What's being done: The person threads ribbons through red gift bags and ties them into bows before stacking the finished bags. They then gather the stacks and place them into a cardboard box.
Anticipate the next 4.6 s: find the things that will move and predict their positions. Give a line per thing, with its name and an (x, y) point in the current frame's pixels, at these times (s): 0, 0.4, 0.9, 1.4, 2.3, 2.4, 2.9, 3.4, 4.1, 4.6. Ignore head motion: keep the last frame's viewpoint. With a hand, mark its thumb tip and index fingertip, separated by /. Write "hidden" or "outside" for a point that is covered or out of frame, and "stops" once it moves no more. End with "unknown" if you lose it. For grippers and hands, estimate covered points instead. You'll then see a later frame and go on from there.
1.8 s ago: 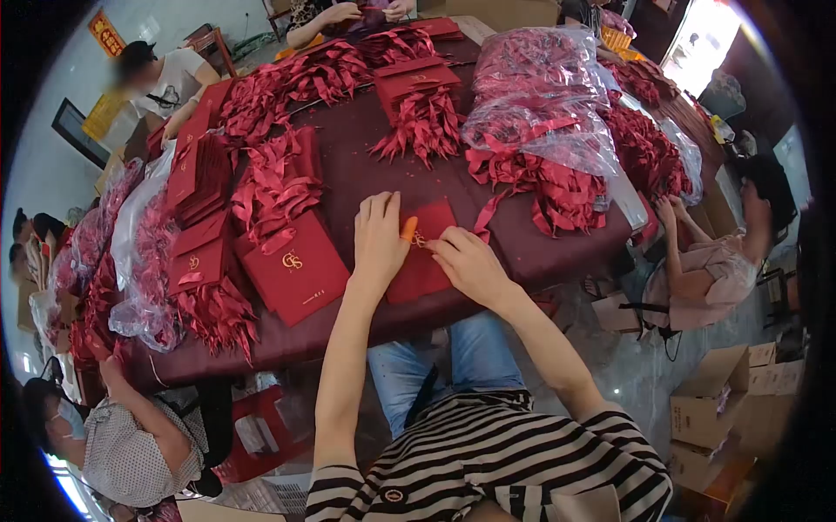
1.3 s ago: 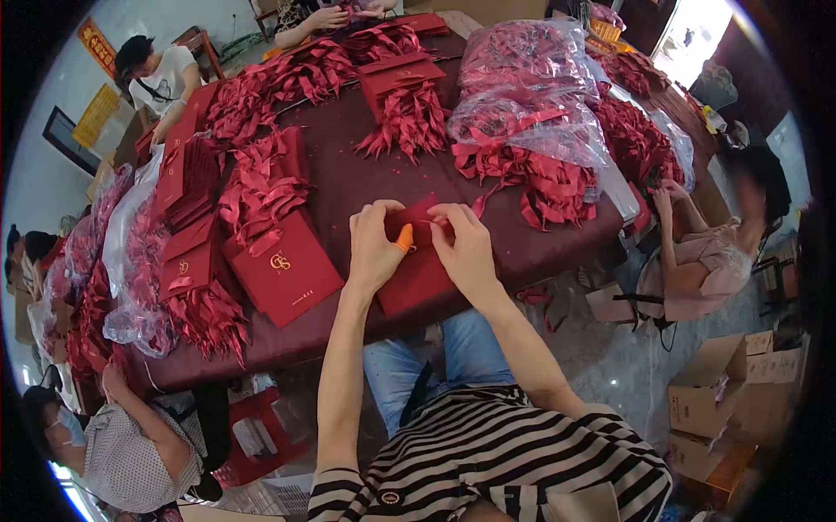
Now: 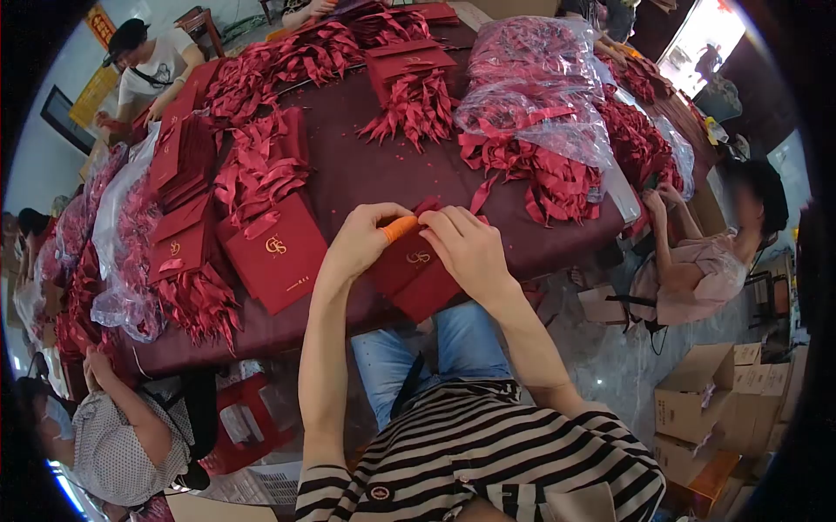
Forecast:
red gift bag with gold logo: (418, 268) (422, 265) (433, 266) (428, 261) (426, 273) (429, 271) (437, 264) (439, 261) (436, 263) (445, 256)
red satin ribbon: (481, 196) (476, 197) (447, 226) (466, 234) (430, 221) (436, 206) (445, 209) (448, 212) (445, 204) (463, 213)
left hand: (403, 222)/(410, 219) (389, 202)/(368, 177) (400, 250)/(392, 230) (395, 250)/(381, 229) (403, 259)/(397, 233) (407, 252)/(405, 226) (409, 253)/(395, 222) (406, 253)/(400, 227) (411, 256)/(408, 232) (407, 250)/(416, 246)
right hand: (425, 235)/(424, 221) (421, 229)/(423, 202) (499, 195)/(490, 184) (523, 274)/(508, 264) (428, 230)/(426, 220) (428, 233)/(425, 226) (428, 241)/(429, 233) (420, 248)/(424, 241) (420, 244)/(426, 227) (421, 260)/(434, 245)

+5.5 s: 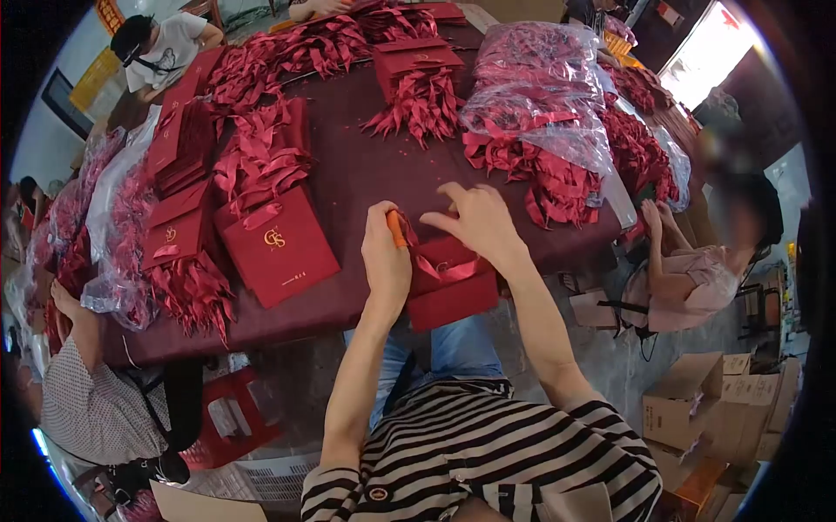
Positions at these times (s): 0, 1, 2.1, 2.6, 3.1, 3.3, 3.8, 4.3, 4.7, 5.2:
red gift bag with gold logo: (451, 281) (442, 300) (431, 263) (420, 271) (422, 274) (424, 274) (431, 279) (426, 282) (412, 230) (425, 273)
red satin ribbon: (438, 269) (474, 218) (429, 186) (424, 192) (420, 193) (416, 192) (426, 202) (419, 206) hidden hidden
red satin ribbon: hidden hidden (511, 214) (497, 208) (492, 207) (486, 205) (493, 200) (491, 204) (483, 197) (494, 208)
left hand: (393, 222)/(391, 207) (435, 303)/(445, 267) (432, 232)/(418, 206) (422, 242)/(419, 215) (418, 242)/(416, 215) (414, 240)/(419, 212) (416, 241)/(426, 226) (418, 238)/(418, 235) (372, 196)/(369, 197) (409, 217)/(415, 210)
right hand: (439, 210)/(442, 185) (486, 186)/(470, 187) (484, 254)/(485, 236) (445, 235)/(447, 226) (436, 229)/(440, 224) (434, 228)/(440, 223) (435, 241)/(445, 225) (422, 251)/(434, 235) (425, 245)/(423, 210) (415, 268)/(417, 203)

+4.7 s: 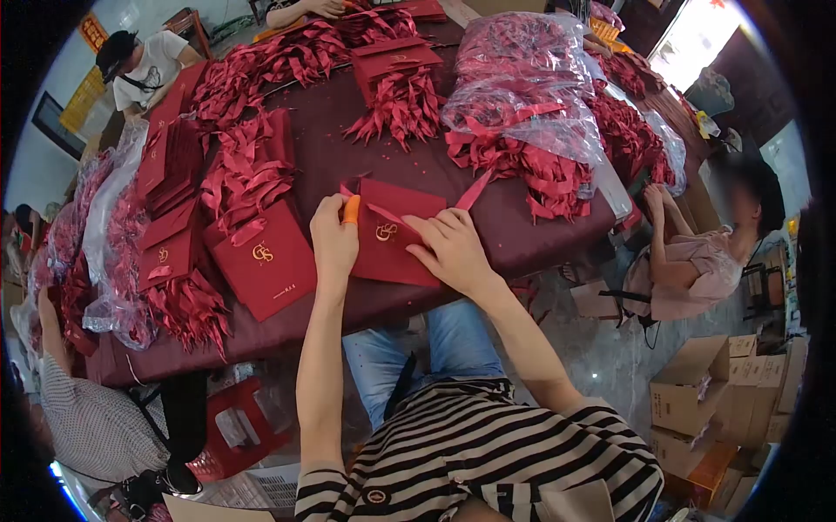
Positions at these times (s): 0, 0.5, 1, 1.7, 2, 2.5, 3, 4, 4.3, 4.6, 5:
red gift bag with gold logo: (397, 236) (413, 278) (415, 275) (414, 279) (414, 274) (407, 285) (425, 274) (423, 268) (422, 264) stops
red satin ribbon: (468, 197) (480, 208) (460, 203) (422, 227) (442, 245) (452, 256) (436, 219) (446, 219) (445, 215) (445, 213) (439, 210)
left hand: (355, 204)/(352, 205) (394, 223)/(400, 215) (351, 191)/(350, 194) (364, 198)/(359, 199) (365, 191)/(360, 186) (396, 287)/(362, 255) (413, 264)/(394, 222) (391, 270)/(377, 245) stops
right hand: (412, 251)/(406, 216) (402, 275)/(399, 209) (407, 277)/(412, 220) (461, 253)/(456, 241) (505, 290)/(488, 275) (529, 257)/(515, 260) (428, 231)/(423, 224) (405, 256)/(412, 254) (398, 258)/(406, 257) (395, 256)/(401, 254) (389, 255)/(398, 253)

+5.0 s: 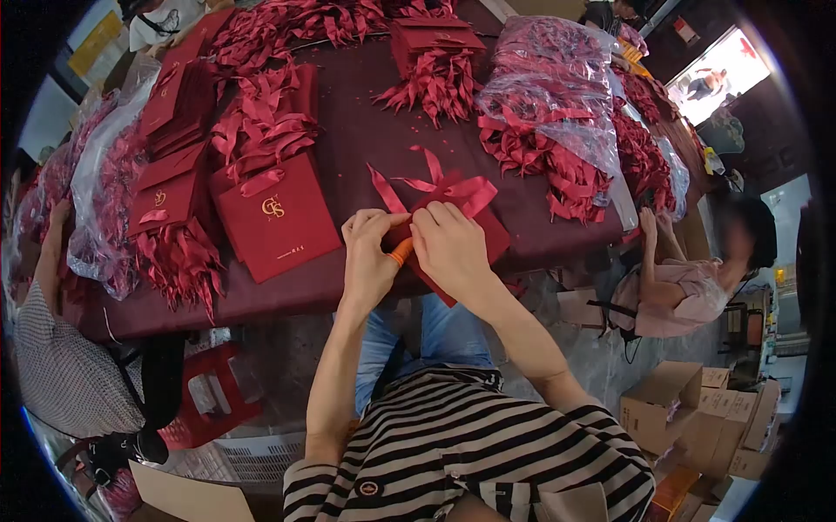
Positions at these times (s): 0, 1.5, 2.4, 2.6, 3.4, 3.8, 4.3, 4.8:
red gift bag with gold logo: (444, 239) (464, 252) (455, 262) (463, 280) (429, 130) (293, 209) (284, 228) (285, 219)
red satin ribbon: (470, 191) (420, 192) (464, 227) (480, 190) (456, 77) (286, 149) (274, 166) (281, 154)
stack of red gift bags with ribbons: (270, 183) (270, 183) (270, 183) (270, 183) (270, 183) (270, 183) (270, 183) (279, 165)
left hand: (412, 242)/(404, 216) (405, 196)/(404, 183) (435, 247)/(398, 188) (432, 274)/(419, 207) (289, 243)/(235, 210) (249, 232)/(214, 224) (280, 236)/(223, 212) (282, 231)/(216, 209)
right hand: (412, 227)/(422, 227) (440, 179)/(445, 168) (456, 192)/(451, 189) (491, 154)/(482, 153) (473, 144)/(475, 120) (325, 200)/(333, 182) (318, 217)/(332, 199) (255, 76)/(277, 63)

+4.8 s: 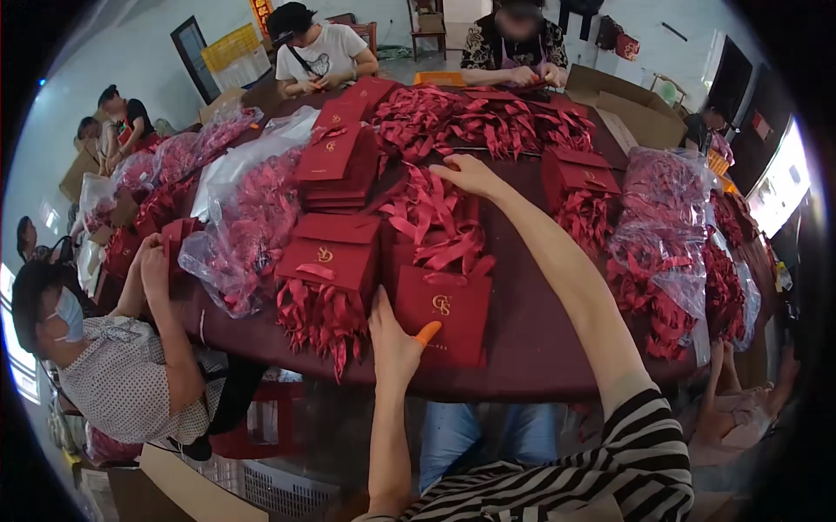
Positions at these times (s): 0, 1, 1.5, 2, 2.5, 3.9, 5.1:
red gift bag with gold logo: (440, 316) (493, 306) (530, 347) (553, 351) (558, 351) hidden hidden
stack of red gift bags with ribbons: (435, 261) (497, 275) (541, 316) (557, 327) (565, 322) (528, 305) (535, 303)
left hand: (434, 325)/(378, 286) (479, 312)/(455, 232) (518, 349)/(545, 277) (525, 355)/(551, 292) (525, 354)/(551, 293) (497, 323)/(452, 254) (525, 288)/(500, 241)
right hand: (430, 171)/(443, 161) (534, 254)/(523, 231) (565, 320)/(556, 296) (590, 287)/(582, 271) (640, 271)/(655, 251) (560, 345)/(579, 272) (565, 332)/(579, 301)

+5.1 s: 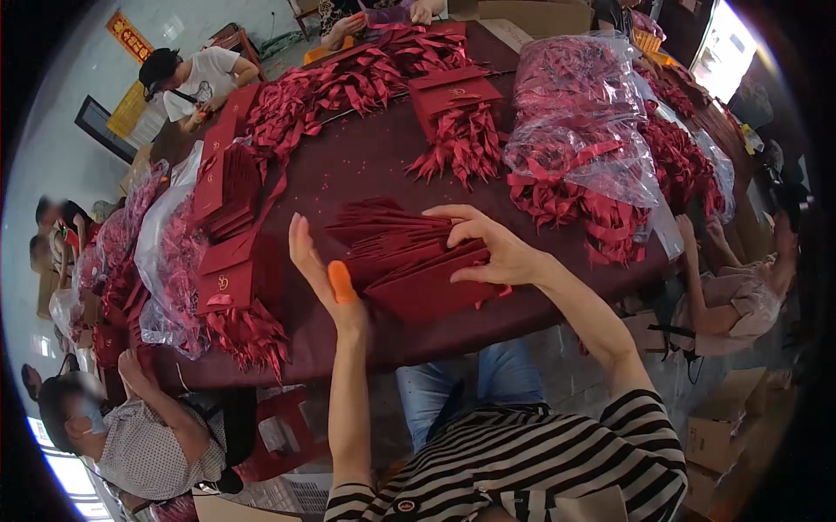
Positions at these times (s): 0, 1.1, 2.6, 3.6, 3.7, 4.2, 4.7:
stack of red gift bags with ribbons: (411, 257) (434, 265) (429, 260) (419, 253) (422, 255) (429, 264) (410, 250)
left hand: (367, 255)/(321, 219) (400, 272)/(372, 230) (389, 279)/(359, 241) (377, 275)/(350, 235) (383, 278)/(352, 234) (419, 315)/(354, 252) (408, 302)/(341, 240)
right hand: (454, 278)/(450, 243) (502, 297)/(499, 285) (486, 317)/(483, 300) (458, 276)/(475, 253) (462, 263)/(486, 222) (453, 297)/(458, 200) (441, 304)/(457, 198)

